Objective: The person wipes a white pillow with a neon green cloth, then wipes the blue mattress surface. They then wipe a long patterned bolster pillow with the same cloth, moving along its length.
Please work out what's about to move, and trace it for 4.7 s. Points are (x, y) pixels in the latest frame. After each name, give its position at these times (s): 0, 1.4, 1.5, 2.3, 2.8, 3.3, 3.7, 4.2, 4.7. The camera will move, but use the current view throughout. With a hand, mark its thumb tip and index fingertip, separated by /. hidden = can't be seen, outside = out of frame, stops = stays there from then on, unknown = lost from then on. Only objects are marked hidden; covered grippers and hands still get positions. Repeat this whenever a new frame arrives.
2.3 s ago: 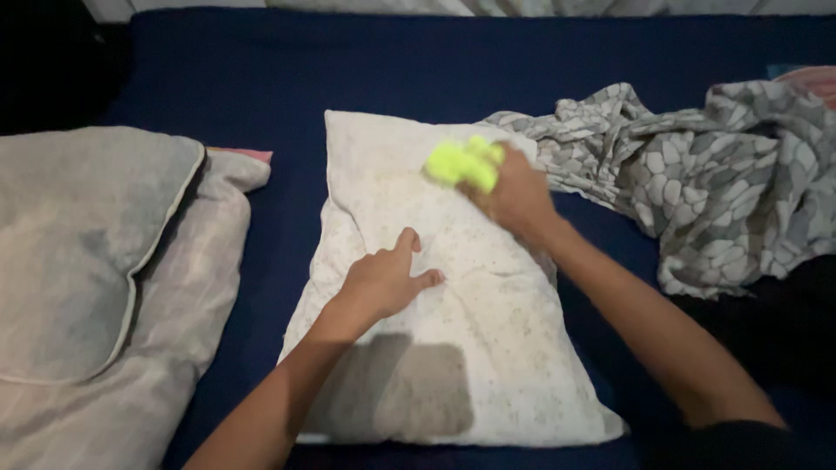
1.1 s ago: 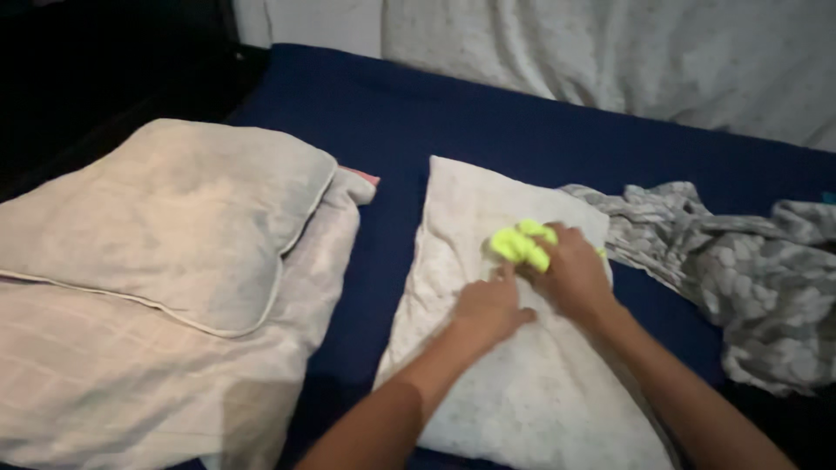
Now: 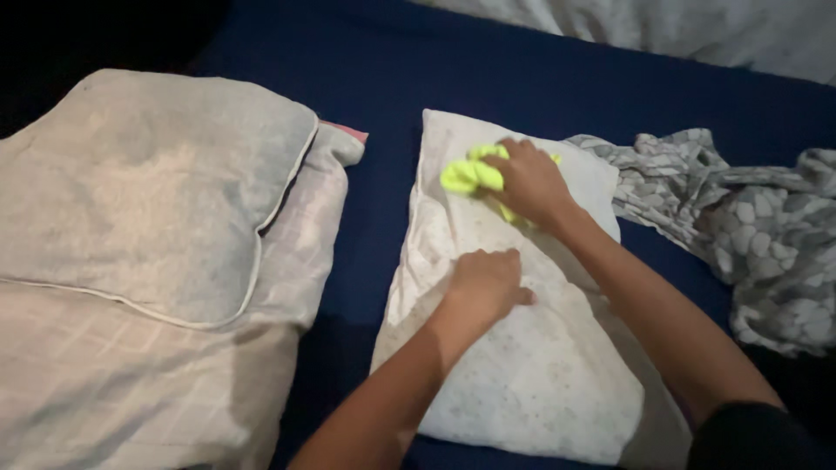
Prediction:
neon green cloth: (478, 174) (623, 267) (624, 267) (616, 245) (593, 253) (677, 293) stops
white pillow: (522, 287) (522, 287) (522, 287) (522, 287) (522, 287) (522, 287) (510, 303) (510, 297) (512, 295)
left hand: (533, 300)/(509, 273) (537, 300)/(514, 301) (537, 293)/(519, 286) (526, 292)/(523, 277) (531, 303)/(514, 285) (531, 282)/(516, 275) (486, 316)/(483, 296) (462, 280)/(454, 273) (468, 286)/(447, 269)
right hand: (481, 193)/(481, 157) (613, 258)/(612, 247) (614, 263)/(610, 255) (612, 247)/(619, 234) (579, 272)/(590, 241) (588, 291)/(591, 281) (578, 328)/(592, 318) (583, 321)/(573, 308) (600, 310)/(590, 290)

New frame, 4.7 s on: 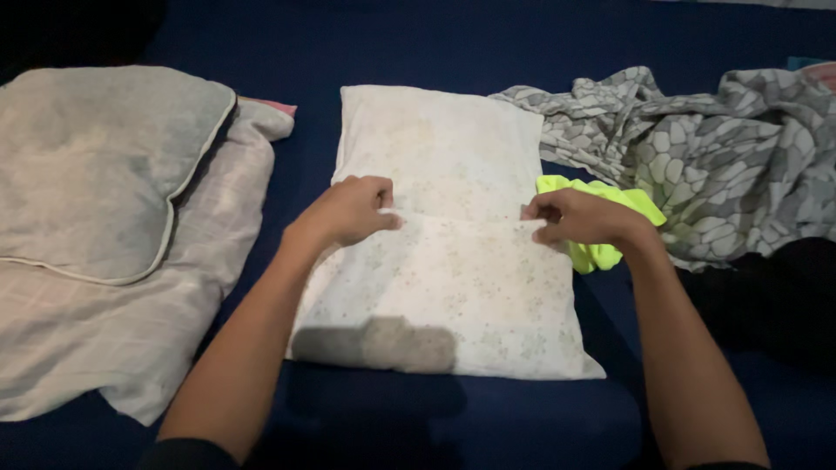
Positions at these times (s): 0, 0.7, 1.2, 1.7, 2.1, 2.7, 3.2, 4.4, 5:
white pillow: (444, 232) (436, 221) (435, 222) (425, 203) (427, 187) outside outside outside outside
left hand: (397, 228)/(378, 214) (364, 200)/(344, 197) (371, 183)/(332, 194) (367, 177)/(339, 180) (368, 151)/(361, 155) outside (209, 127)/(239, 164) (147, 109)/(110, 123) (111, 107)/(99, 101)
right hand: (537, 238)/(530, 220) (542, 224)/(543, 221) (510, 192)/(536, 183) (498, 180)/(512, 172) (503, 201)/(512, 198) outside/(551, 28) outside (267, 110)/(310, 129) (278, 74)/(293, 90)

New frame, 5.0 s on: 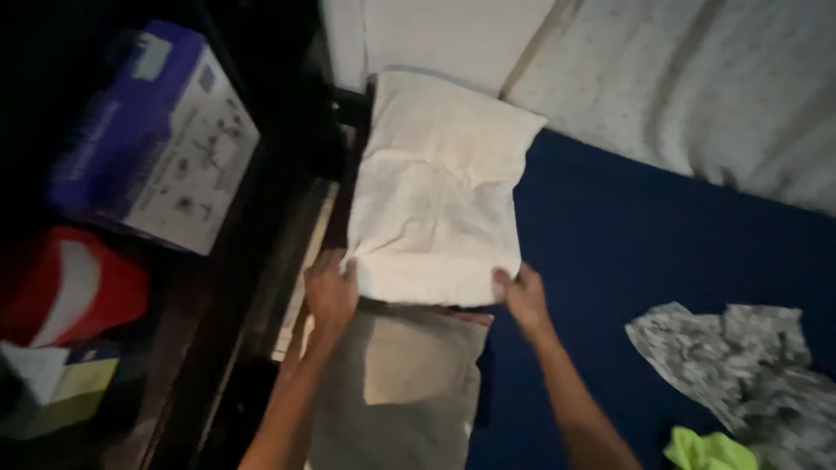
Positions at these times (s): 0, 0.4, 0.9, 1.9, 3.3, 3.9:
white pillow: (438, 193) (436, 206) (413, 212) (418, 213) (471, 294) (471, 294)
small gray piped pillow: (396, 389) (396, 389) (396, 389) (396, 389) (378, 394) (386, 323)
left hand: (351, 264)/(339, 249) (340, 280)/(332, 261) (372, 282)/(354, 247) (378, 287)/(359, 250) (309, 375)/(281, 361) (367, 436)/(343, 386)
right hand: (490, 272)/(490, 269) (473, 327)/(475, 323) (485, 155)/(505, 147) (455, 281)/(494, 261) (440, 412)/(444, 389) (457, 461)/(481, 402)

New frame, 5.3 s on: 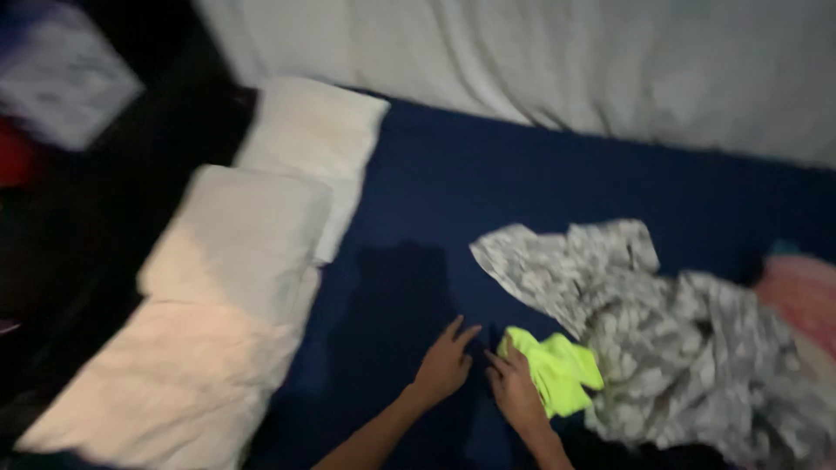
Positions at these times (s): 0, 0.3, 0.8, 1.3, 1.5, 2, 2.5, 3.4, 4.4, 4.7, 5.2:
neon green cloth: (555, 369) (555, 369) (555, 369) (551, 345) (554, 356) (469, 364) (578, 345) (563, 318) (479, 255) (440, 233) (340, 313)
left hand: (467, 359)/(477, 327) (460, 362)/(471, 338) (472, 363)/(477, 333) (441, 339)/(445, 322) (430, 347)/(436, 328) (433, 344)/(445, 333) (370, 340)/(374, 322) (394, 353)/(394, 328) (301, 296)/(299, 276) (296, 292)/(295, 275) (291, 281)/(300, 264)
right hand: (490, 374)/(488, 353) (482, 368)/(485, 348) (487, 371)/(485, 339) (516, 372)/(550, 340) (524, 374)/(557, 341) (467, 388)/(480, 374) (556, 351)/(575, 344) (518, 307)/(536, 304) (462, 259)/(481, 237) (416, 244)/(424, 225) (348, 338)/(322, 337)

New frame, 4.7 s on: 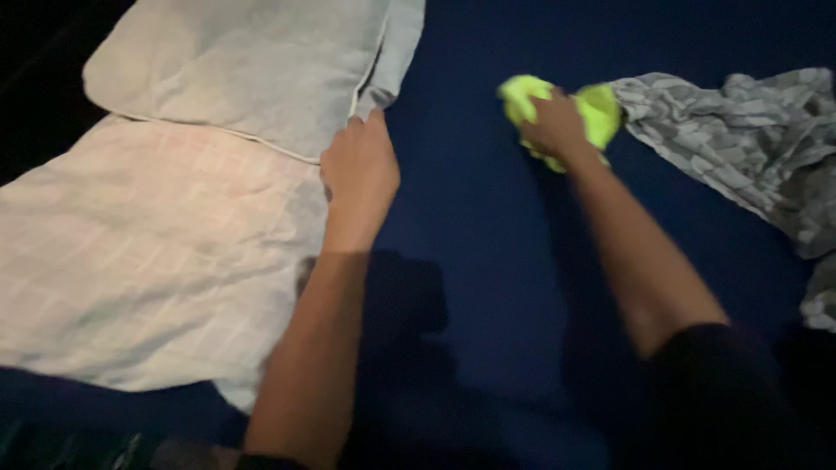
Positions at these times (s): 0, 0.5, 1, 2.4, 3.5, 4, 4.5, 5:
neon green cloth: (555, 115) (432, 196) (731, 216) (693, 285) outside stops
gray pebble-patterned sheet: (771, 150) (771, 150) (771, 150) (771, 150) outside (791, 232) stops
left hand: (377, 143)/(375, 115) (368, 124)/(385, 97) (391, 153)/(414, 129) (474, 178)/(473, 169) (683, 312)/(711, 304) (819, 380)/outside outside outside
right hand: (522, 126)/(532, 102) (447, 231)/(406, 226) (701, 242)/(711, 205) (631, 284)/(640, 270) outside outside outside outside

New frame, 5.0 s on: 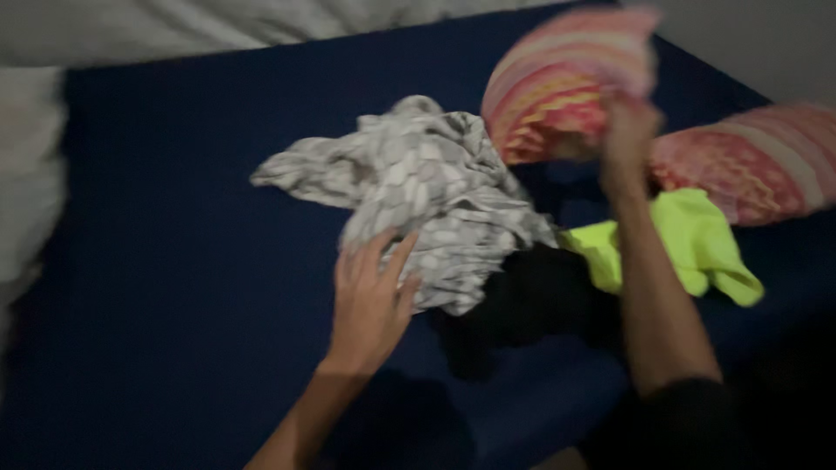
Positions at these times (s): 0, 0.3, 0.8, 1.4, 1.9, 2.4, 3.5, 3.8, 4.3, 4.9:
pink patterned bolster pillow: (634, 137) (448, 119) (283, 296) (252, 272) (197, 209) (155, 289) (158, 300) (142, 316) (182, 294) (166, 329)
left hand: (416, 280)/(411, 233) (277, 261)/(206, 205) outside (40, 300)/(4, 283) (54, 289)/(38, 276) outside/(10, 231) (144, 292)/(123, 307) (155, 278)/(83, 232) (178, 210)/(179, 179) (198, 266)/(138, 215)
right hand: (612, 96)/(603, 103) outside/(444, 4) (222, 210)/(240, 223) (469, 270)/(463, 202) (407, 43)/(396, 36) (269, 273)/(286, 275) (235, 282)/(240, 294) (274, 239)/(282, 211) (270, 237)/(271, 196) (286, 197)/(274, 201)

